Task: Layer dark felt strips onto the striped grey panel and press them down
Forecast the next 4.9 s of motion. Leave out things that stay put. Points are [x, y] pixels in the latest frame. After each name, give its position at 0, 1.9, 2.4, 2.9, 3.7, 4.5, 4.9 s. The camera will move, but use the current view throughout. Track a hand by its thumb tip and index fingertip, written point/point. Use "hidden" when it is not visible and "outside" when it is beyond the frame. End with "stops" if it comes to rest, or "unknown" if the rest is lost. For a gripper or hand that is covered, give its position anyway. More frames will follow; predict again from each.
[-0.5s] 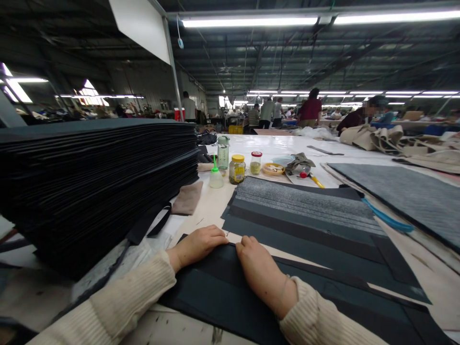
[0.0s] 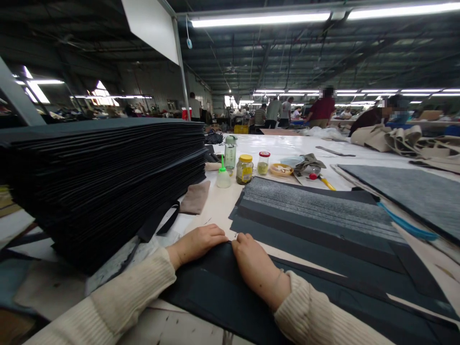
dark felt panel with grey-green backing: [295, 307] [277, 302] [280, 294] [300, 290] [286, 287] [280, 289] [276, 286]
right hand: [240, 250]/[234, 252] outside outside outside outside [381, 296]/[358, 280] outside

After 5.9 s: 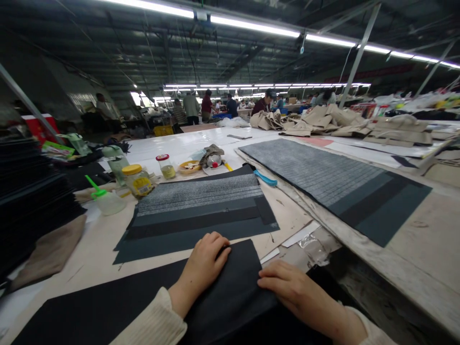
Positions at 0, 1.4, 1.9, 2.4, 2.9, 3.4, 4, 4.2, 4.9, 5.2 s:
dark felt panel with grey-green backing: [165, 299] [188, 275] [188, 275] [188, 275] hidden hidden hidden hidden hidden hidden
dark felt panel with grey-green backing: [198, 226] [192, 227] [162, 248] [98, 293] [176, 283] [194, 276] [200, 268] [201, 269] [201, 279] [195, 279]
left hand: [227, 248]/[229, 248] [238, 209]/[240, 215] unknown
right hand: [270, 283]/[254, 283] [259, 236]/[253, 222] [258, 236]/[254, 222] [264, 223]/[252, 233] [260, 249]/[268, 259] [288, 253]/[291, 256] [282, 248]/[274, 242] [283, 248]/[273, 241] [277, 241]/[264, 230] [277, 243]/[262, 241]

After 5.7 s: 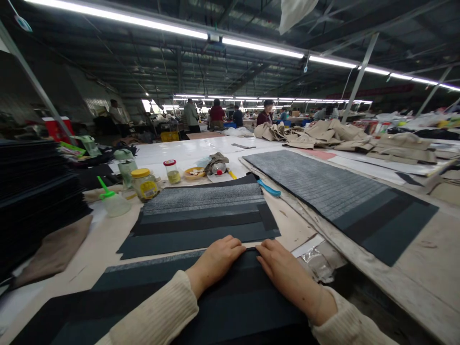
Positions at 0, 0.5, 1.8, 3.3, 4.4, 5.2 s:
dark felt panel with grey-green backing: [198, 301] [200, 302] [197, 307] [195, 301] [193, 303] [162, 231]
left hand: [240, 255]/[245, 254] [219, 254]/[225, 254] [183, 268]/[190, 267] [113, 282]/[127, 279] [79, 285]/[98, 277] outside
right hand: [261, 256]/[257, 258] [249, 257]/[245, 259] [197, 267]/[194, 271] [137, 283]/[135, 283] [122, 281]/[122, 276] [260, 243]/[246, 236]

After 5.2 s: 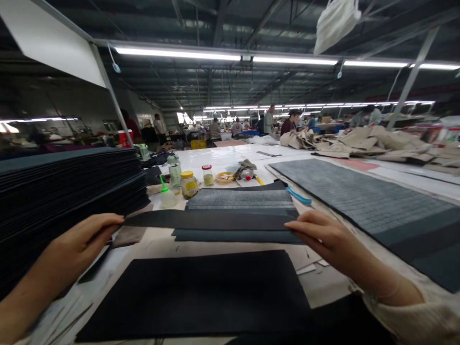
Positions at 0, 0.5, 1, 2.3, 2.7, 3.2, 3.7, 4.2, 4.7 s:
dark felt panel with grey-green backing: [208, 220] [221, 284] [181, 264] stops
squeeze bottle with green nozzle: [167, 196] [167, 196] [167, 196] [167, 196] [167, 196] [167, 198] [175, 192] [240, 239] [239, 239]
beige ribbed cloth: [129, 233] [129, 233] [129, 233] [129, 233] [129, 233] [129, 233] [129, 233] [129, 233] [137, 224]
left hand: [115, 235]/[122, 225] [188, 256]/[189, 250] [285, 239]/[286, 236] [277, 235]/[280, 234] [259, 219]/[262, 213] [167, 193]/[156, 191] [179, 187]/[174, 186] [235, 219]/[236, 217] [141, 236]/[141, 236]
right hand: [299, 235]/[285, 229] [299, 261]/[289, 257] [297, 237]/[287, 235] [272, 186]/[268, 185] [276, 191]/[274, 188] [281, 188]/[280, 185] [261, 193]/[259, 188] [235, 235]/[227, 217] [247, 249]/[228, 229]

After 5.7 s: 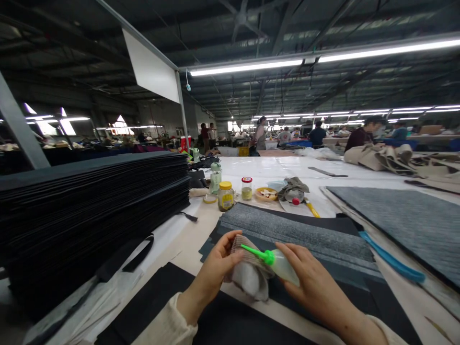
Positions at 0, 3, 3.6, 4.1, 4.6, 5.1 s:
squeeze bottle with green nozzle: [282, 265] [200, 227] stops
beige ribbed cloth: [248, 266] hidden [342, 326] [360, 316] [368, 325] [369, 332]
right hand: [291, 274]/[276, 247] [274, 233]/[261, 227] outside outside stops

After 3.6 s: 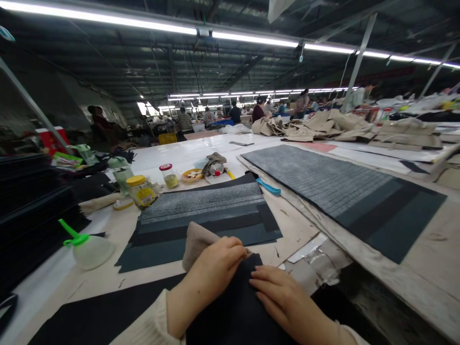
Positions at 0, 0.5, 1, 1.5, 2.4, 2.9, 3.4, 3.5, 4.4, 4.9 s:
beige ribbed cloth: [201, 245] [233, 231] [233, 234] [232, 238] [223, 250] outside outside [33, 292] stops
left hand: [241, 256]/[248, 259] [256, 259]/[257, 263] [257, 268]/[256, 271] [252, 265]/[256, 265] [257, 272]/[260, 269] [114, 281]/[135, 269] [107, 259]/[109, 258] [109, 253]/[110, 252] [261, 237]/[262, 236] [242, 215]/[243, 220]

